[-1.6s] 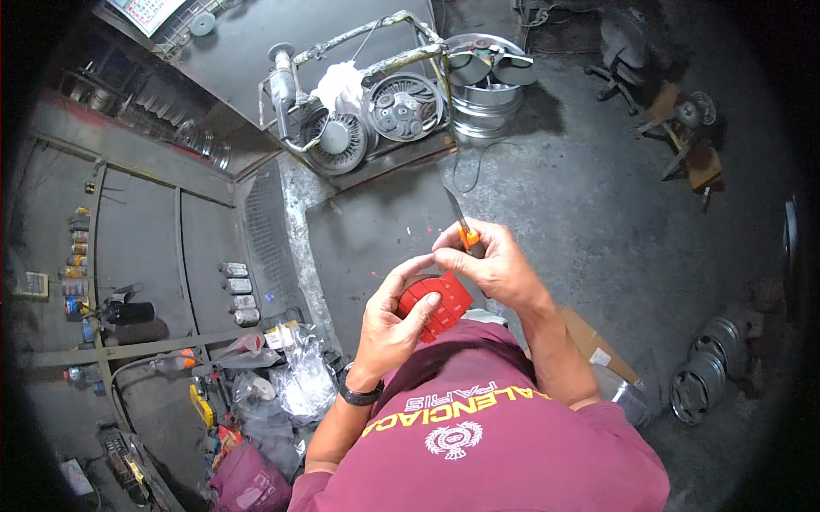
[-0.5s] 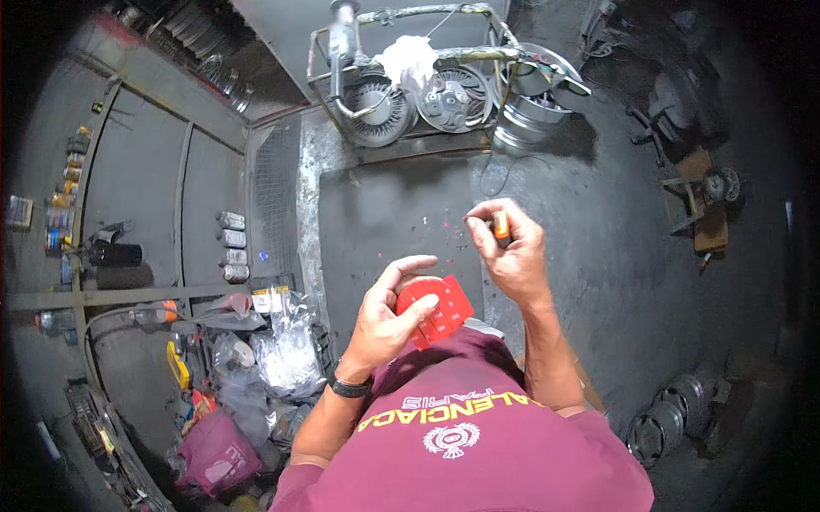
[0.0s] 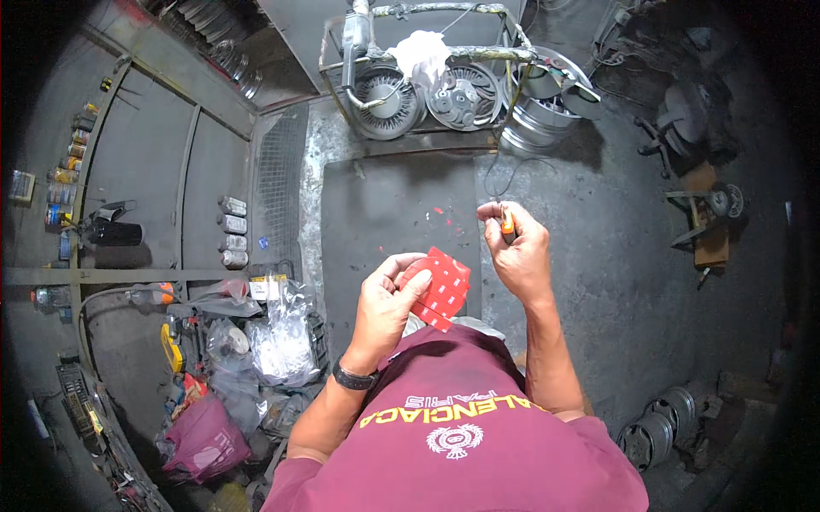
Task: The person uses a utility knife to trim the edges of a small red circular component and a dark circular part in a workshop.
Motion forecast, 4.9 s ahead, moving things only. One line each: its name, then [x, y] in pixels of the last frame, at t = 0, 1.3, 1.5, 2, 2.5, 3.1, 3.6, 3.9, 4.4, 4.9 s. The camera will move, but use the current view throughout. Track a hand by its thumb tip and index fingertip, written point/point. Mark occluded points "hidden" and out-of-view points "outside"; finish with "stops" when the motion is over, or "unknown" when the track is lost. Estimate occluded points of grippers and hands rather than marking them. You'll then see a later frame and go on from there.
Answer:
round disc covered with red tape: [436, 287] [476, 300] [483, 296] [455, 278] [457, 281] [457, 284] [454, 282] [453, 286] stops
orange and black utility knife: [507, 225] [549, 274] [534, 281] [494, 306] [501, 297] [499, 295] [502, 299] [500, 298] [495, 297] [499, 286]
left hand: [428, 273]/[425, 256] [475, 288]/[468, 278] [476, 282]/[474, 272] [465, 276]/[468, 262] [464, 279]/[465, 268] [464, 284]/[465, 273] [462, 280]/[464, 270] [461, 287]/[463, 275] stops
right hand: [487, 220]/[485, 213] [514, 268]/[516, 256] [501, 282]/[497, 277] [493, 323]/[500, 291] [498, 313]/[507, 285] [498, 309]/[504, 282] [502, 310]/[506, 288] [499, 312]/[505, 287] [494, 309]/[498, 285] [499, 295]/[496, 277]

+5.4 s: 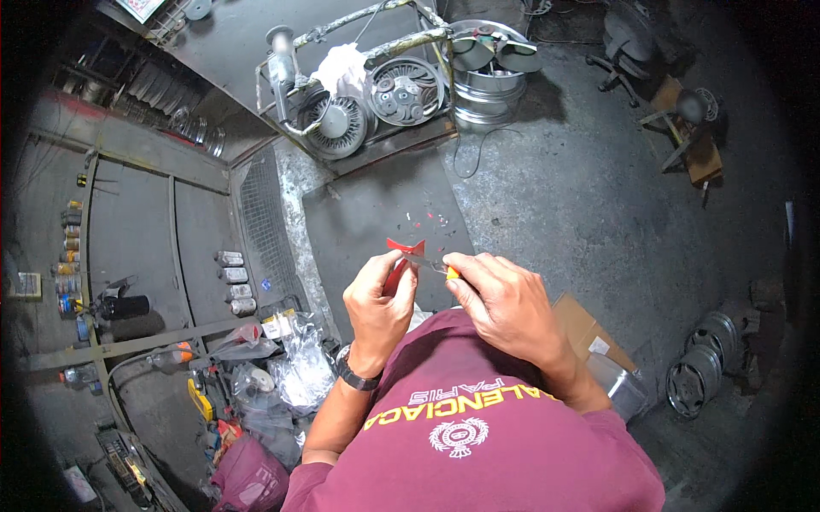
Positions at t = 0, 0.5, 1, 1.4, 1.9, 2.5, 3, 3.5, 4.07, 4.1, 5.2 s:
round disc covered with red tape: [397, 273] [409, 274] [398, 268] [400, 268] [405, 271] [401, 266] [401, 268] [425, 276] [407, 258] [407, 260] [407, 270]
orange and black utility knife: [451, 273] [444, 263] [450, 270] [445, 262] [447, 258] [443, 255] [439, 253] [466, 242] [458, 270] [458, 270] [450, 266]
right hand: [452, 285]/[453, 262] [446, 276]/[445, 253] [451, 283]/[453, 259] [447, 275]/[444, 251] [451, 271]/[448, 247] [444, 266]/[442, 245] [438, 265]/[438, 243] [447, 264]/[445, 240] [455, 286]/[463, 262] [455, 285]/[463, 262] [446, 278]/[455, 260]

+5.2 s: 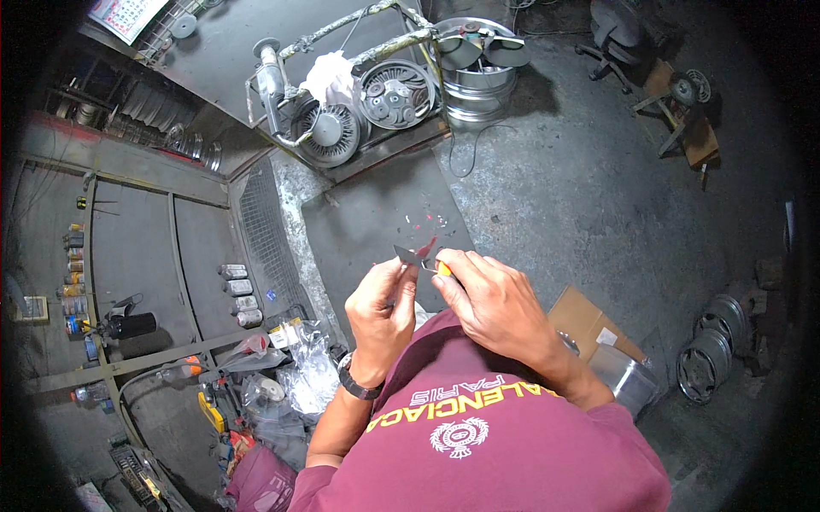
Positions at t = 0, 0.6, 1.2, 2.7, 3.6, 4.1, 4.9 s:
round disc covered with red tape: [402, 275] [405, 276] [398, 278] [394, 277] [392, 276] [390, 276] [424, 279]
orange and black utility knife: [443, 269] [442, 267] [440, 270] [442, 269] [442, 267] [438, 267] [464, 252]

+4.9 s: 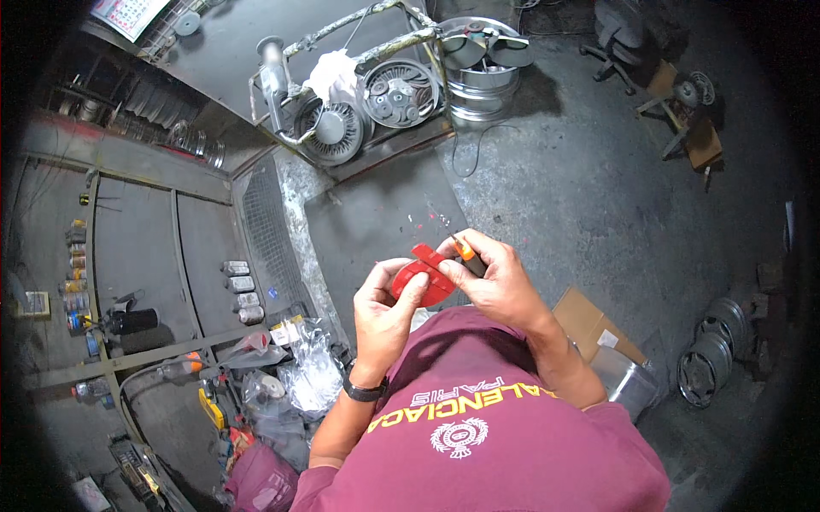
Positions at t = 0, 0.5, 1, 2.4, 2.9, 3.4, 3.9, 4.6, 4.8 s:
round disc covered with red tape: [424, 279] [398, 269] [401, 276] [403, 281] [399, 280] [398, 280] [397, 280] [414, 275] [403, 270]
orange and black utility knife: [465, 252] [455, 284] [453, 282] [441, 271] [440, 270] [438, 270] [437, 265] [467, 249] [457, 272]
left hand: [420, 277]/[414, 262] [405, 270]/[401, 250] [407, 276]/[404, 255] [411, 281]/[406, 266] [411, 280]/[404, 263] [410, 277]/[401, 263] [411, 276]/[403, 262] [411, 273]/[401, 258] [409, 270]/[397, 257]
right hand: [441, 270]/[446, 255] [447, 297]/[460, 277] [444, 294]/[460, 283] [436, 283]/[448, 274] [437, 283]/[447, 272] [431, 282]/[443, 272] [433, 277]/[444, 268] [450, 257]/[456, 253] [449, 283]/[460, 273]

